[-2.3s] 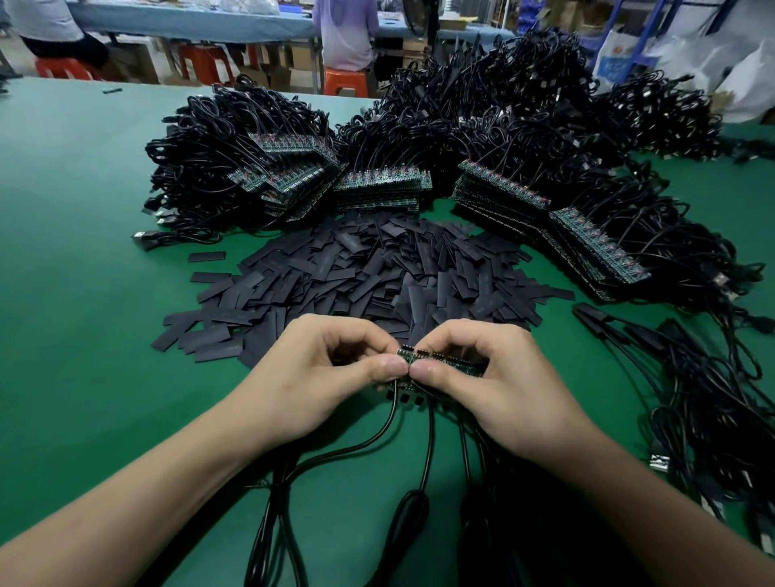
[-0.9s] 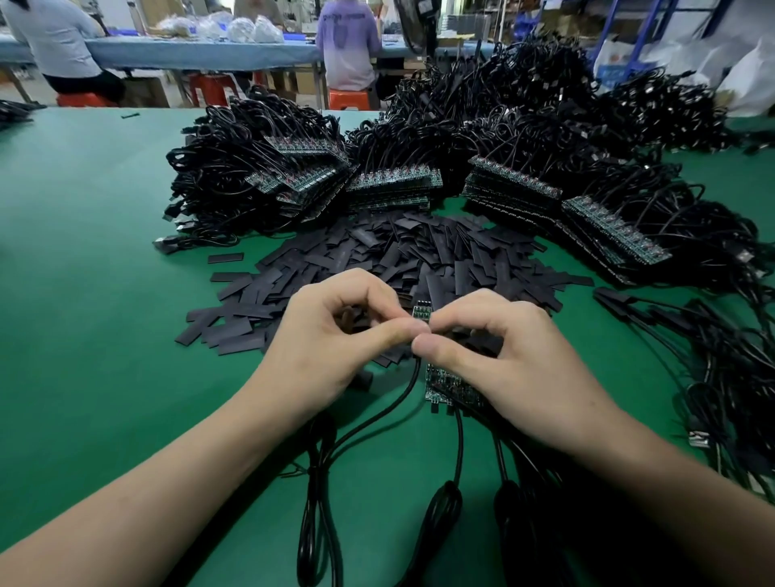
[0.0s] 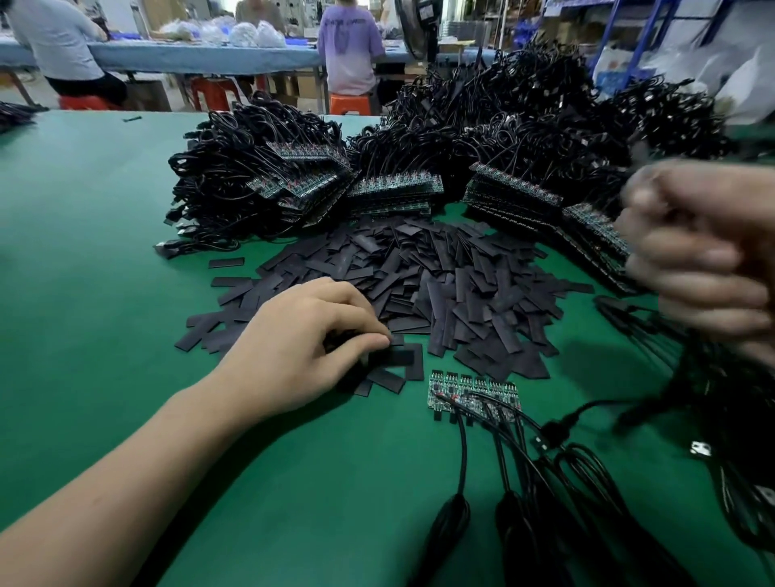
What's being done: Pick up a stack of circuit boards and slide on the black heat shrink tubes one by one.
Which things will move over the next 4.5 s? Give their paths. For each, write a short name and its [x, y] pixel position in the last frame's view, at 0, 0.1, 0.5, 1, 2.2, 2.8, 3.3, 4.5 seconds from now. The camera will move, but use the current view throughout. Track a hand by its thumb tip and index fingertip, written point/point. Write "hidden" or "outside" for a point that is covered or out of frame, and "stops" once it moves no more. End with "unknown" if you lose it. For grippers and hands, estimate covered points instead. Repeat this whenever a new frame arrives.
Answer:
small circuit board with black USB cable: [509, 274] [519, 268] [453, 309] [438, 328] [446, 333] [444, 336] [442, 350] [443, 355]
black heat shrink tube: hidden hidden [407, 325] [416, 341] [413, 329] [417, 328] [408, 343] [412, 348]
left hand: [387, 336]/[390, 336] [389, 330]/[395, 329] [398, 322]/[430, 307] [437, 361]/[431, 334] [416, 335]/[422, 331] [407, 320]/[427, 317] [422, 353]/[434, 335] [437, 365]/[441, 339]

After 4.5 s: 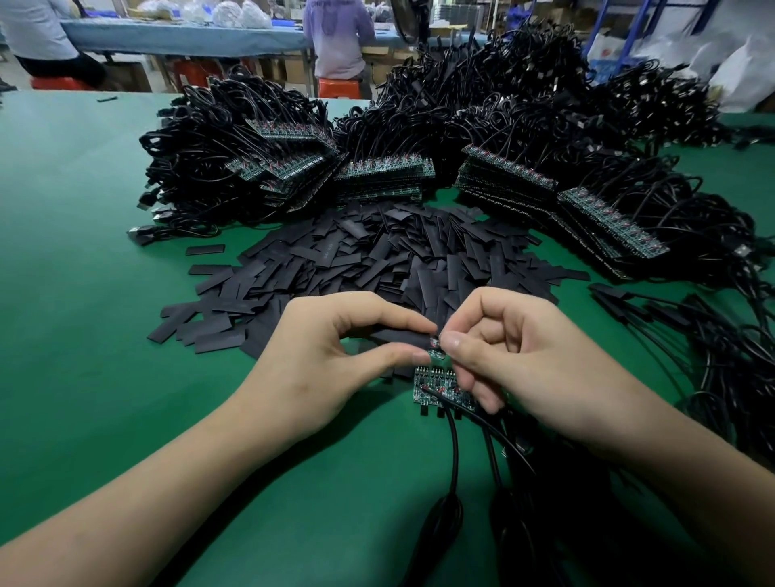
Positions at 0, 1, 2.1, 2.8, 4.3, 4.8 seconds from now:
small circuit board with black USB cable: [435, 345] [428, 328] [425, 328] [427, 326] [438, 322] [435, 324]
black heat shrink tube: [402, 338] [405, 310] [414, 302] [414, 304] [423, 306] [424, 305]
left hand: [429, 356]/[432, 328] [422, 330]/[412, 273] [434, 342]/[418, 267] [435, 343]/[410, 272] [421, 320]/[403, 270] [427, 333]/[410, 280]
right hand: [443, 338]/[449, 349] [443, 335]/[437, 352] [443, 332]/[423, 346] [439, 328]/[428, 350] stops

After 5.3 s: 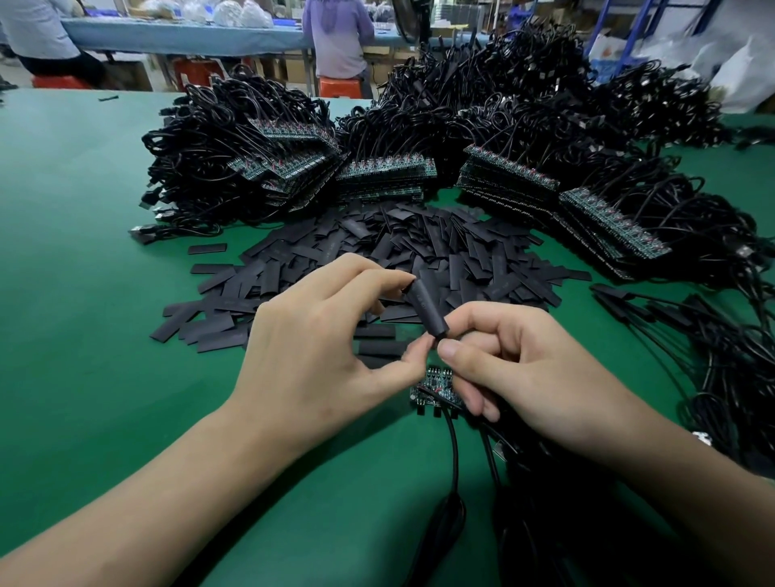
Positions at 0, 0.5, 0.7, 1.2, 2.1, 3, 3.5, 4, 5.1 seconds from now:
green circuit board panel with black cables: [438, 389] [438, 389] [438, 389] [465, 384] [446, 354] [449, 340] [450, 330] [435, 330] [443, 365]
small circuit board with black USB cable: [437, 327] [440, 316] [560, 190] hidden hidden hidden hidden hidden hidden
small circuit board with black USB cable: hidden hidden hidden hidden hidden [422, 325] [422, 317] [415, 317] [402, 279]
black heat shrink tube: [426, 307] [427, 291] [553, 170] hidden hidden hidden hidden hidden hidden
left hand: [422, 334]/[408, 285] [421, 328]/[410, 271] [427, 341]/[427, 295] [455, 414]/[465, 383] [425, 336]/[423, 339] [351, 243]/[397, 265] [397, 289]/[395, 324] [416, 320]/[414, 329] [399, 287]/[396, 288]
right hand: [435, 341]/[431, 359] [451, 327]/[447, 338] [562, 215]/[548, 216] [650, 267]/[670, 264] [458, 358]/[480, 365] [465, 336]/[473, 339] [471, 324]/[465, 325] [444, 311]/[448, 300] [413, 317]/[408, 313]

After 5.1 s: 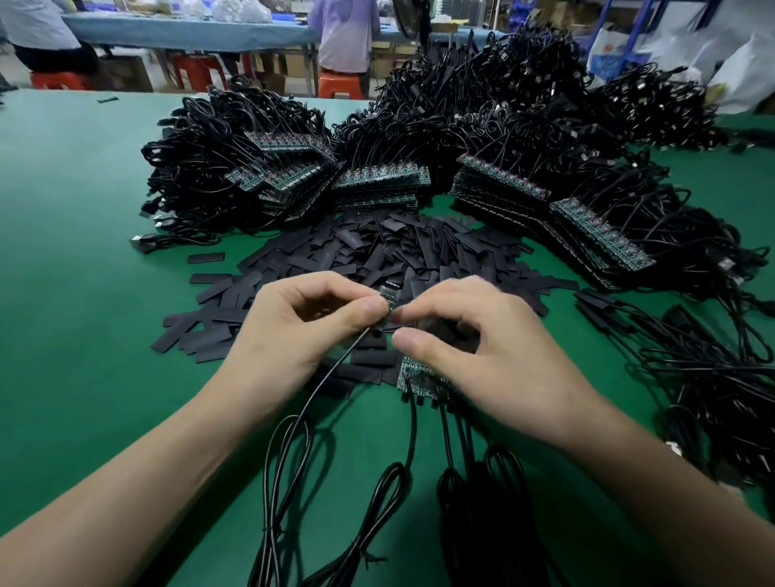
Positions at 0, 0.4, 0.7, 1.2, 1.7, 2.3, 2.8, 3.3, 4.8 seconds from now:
small circuit board with black USB cable: [389, 298] [483, 241] [454, 276] [421, 314] [441, 290] [420, 355] [423, 364] [420, 350] [407, 338]
black heat shrink tube: hidden hidden hidden [392, 353] [392, 330] [387, 346] [399, 363] [396, 349] [396, 317]
left hand: [386, 306]/[383, 306] [377, 338]/[377, 335] [382, 354]/[382, 343] [394, 334]/[407, 338] [401, 340]/[401, 312] [392, 355]/[402, 333] [409, 375]/[413, 343] [403, 359]/[407, 331] [409, 343]/[386, 286]
right hand: [398, 336]/[395, 328] [476, 263]/[450, 291] unknown

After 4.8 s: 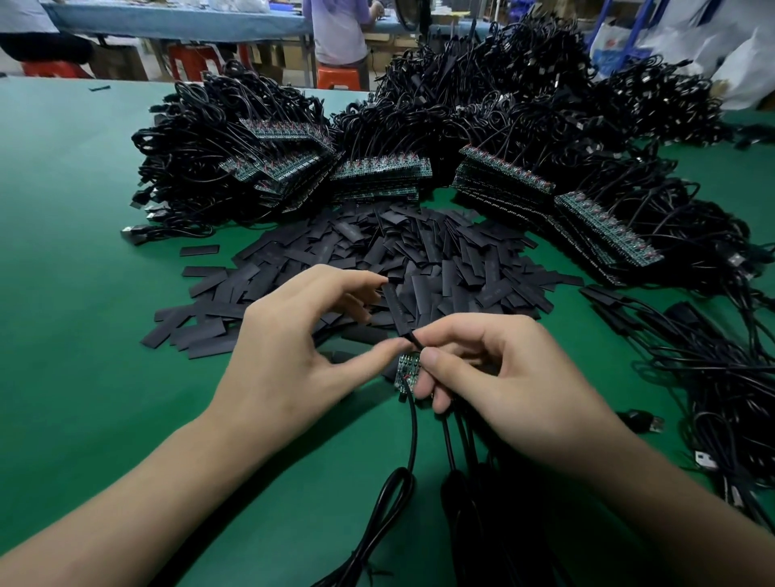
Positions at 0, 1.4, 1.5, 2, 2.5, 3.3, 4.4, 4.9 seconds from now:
green circuit board panel with black cables: [411, 374] [411, 374] [433, 387] [434, 354] [448, 323] [445, 325] [421, 377] [436, 373]
small circuit board with black USB cable: [408, 334] [642, 229] hidden hidden hidden hidden hidden hidden
small circuit board with black USB cable: hidden hidden hidden hidden [419, 322] [406, 319] [400, 299] [439, 287]
black heat shrink tube: [397, 312] [631, 224] hidden hidden hidden hidden hidden hidden
left hand: [411, 340]/[387, 280] [434, 402]/[433, 348] [435, 403]/[448, 361] [427, 386]/[421, 381] [414, 330]/[412, 314] [411, 334]/[415, 338] [388, 307]/[383, 318] [378, 365]/[370, 351]
right hand: [425, 354]/[408, 355] [656, 253]/[645, 243] [620, 287]/[616, 271] [424, 359]/[466, 378] [460, 321]/[466, 338] [418, 313]/[414, 325] [388, 335]/[386, 331] unknown

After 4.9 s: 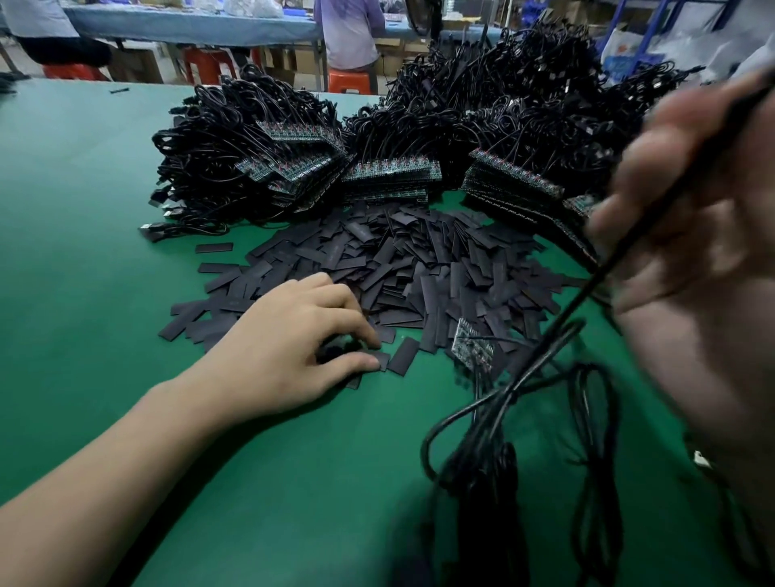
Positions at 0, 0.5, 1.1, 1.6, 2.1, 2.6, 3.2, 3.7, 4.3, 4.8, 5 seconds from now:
small circuit board with black USB cable: [450, 286] [495, 274] [439, 321] [439, 343] [439, 361] [437, 341] [430, 333] [423, 342] [424, 338] [422, 341] [419, 344]
black heat shrink tube: hidden [386, 320] [416, 346] [407, 340] [405, 359] [405, 338] [403, 332] [404, 342] [407, 331] [406, 335] [406, 339]
left hand: [388, 361]/[380, 348] [394, 333]/[397, 318] [433, 373]/[432, 335] [412, 351]/[416, 326] [418, 372]/[423, 343] [415, 350]/[415, 319] [415, 343]/[416, 317] [416, 353]/[420, 326] [421, 332]/[423, 330] [414, 332]/[421, 338] [414, 330]/[419, 335]

